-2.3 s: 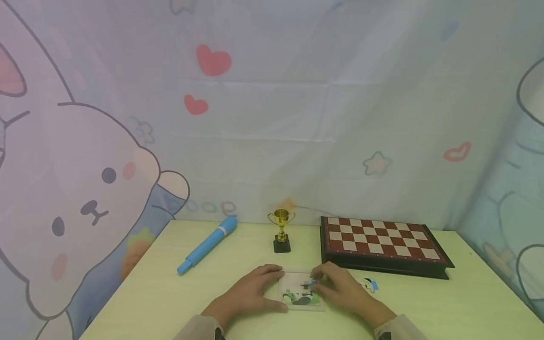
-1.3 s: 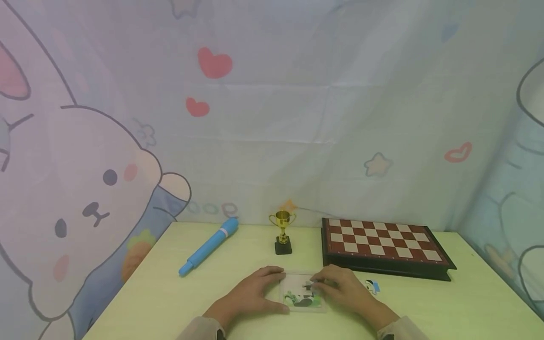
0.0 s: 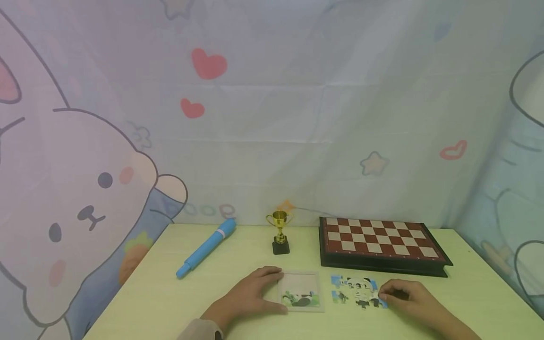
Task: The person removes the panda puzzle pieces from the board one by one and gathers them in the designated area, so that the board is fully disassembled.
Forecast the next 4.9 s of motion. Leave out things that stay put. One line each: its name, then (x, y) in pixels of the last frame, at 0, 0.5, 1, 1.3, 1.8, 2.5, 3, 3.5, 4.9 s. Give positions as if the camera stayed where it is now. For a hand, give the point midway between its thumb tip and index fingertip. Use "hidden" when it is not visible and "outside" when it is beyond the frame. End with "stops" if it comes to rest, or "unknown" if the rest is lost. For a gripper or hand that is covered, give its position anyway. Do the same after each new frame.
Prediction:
right hand: (370, 287) (371, 288) (341, 275) (291, 287) (285, 290) (287, 286) (285, 287) (284, 289) (290, 282)

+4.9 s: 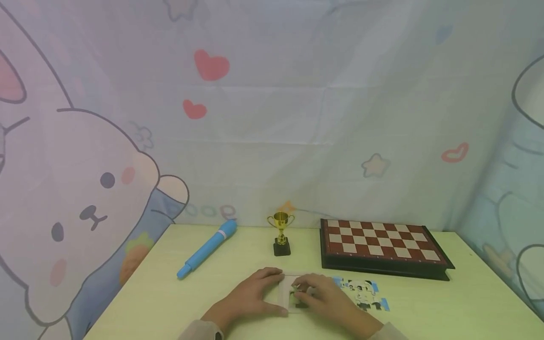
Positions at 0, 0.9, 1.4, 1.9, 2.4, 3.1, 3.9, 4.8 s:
green leafy corner puzzle piece: (297, 296) (342, 314) (344, 321) hidden hidden hidden hidden hidden
black and white panda body puzzle piece: (302, 303) (302, 303) (302, 303) (302, 303) (301, 300) (300, 300) (297, 300) (314, 299)
right hand: (291, 283) (335, 299) (335, 305) (318, 296) (291, 292) (292, 291) (291, 290) (308, 285)

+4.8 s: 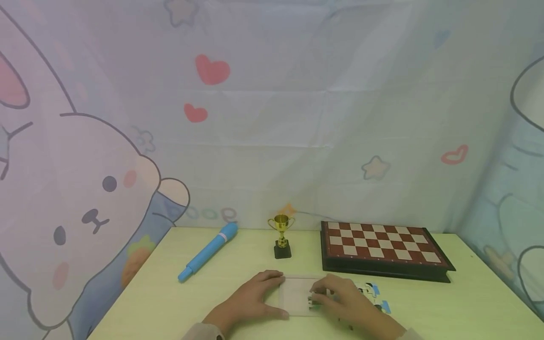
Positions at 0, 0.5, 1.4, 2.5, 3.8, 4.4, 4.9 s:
black and white panda body puzzle piece: (314, 301) (359, 310) (368, 326) stops
green and blue corner puzzle piece: (315, 304) (315, 304) (315, 304) (313, 303) (313, 302) (314, 298) (330, 296)
right hand: (309, 287) (345, 300) (352, 311) (305, 293) (306, 289) (308, 285) (322, 284)

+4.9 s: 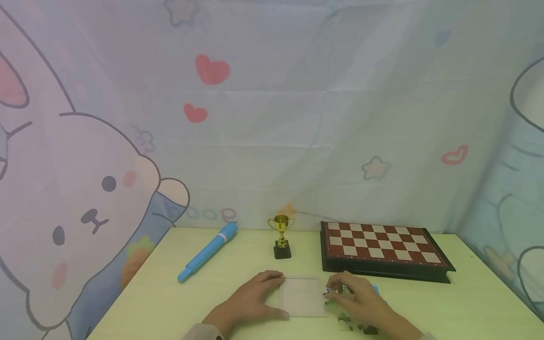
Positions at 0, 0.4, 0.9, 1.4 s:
green and blue corner puzzle piece: (330, 297) (351, 298) (395, 323) (393, 328)
right hand: (322, 285) (342, 286) (380, 307) (379, 312)

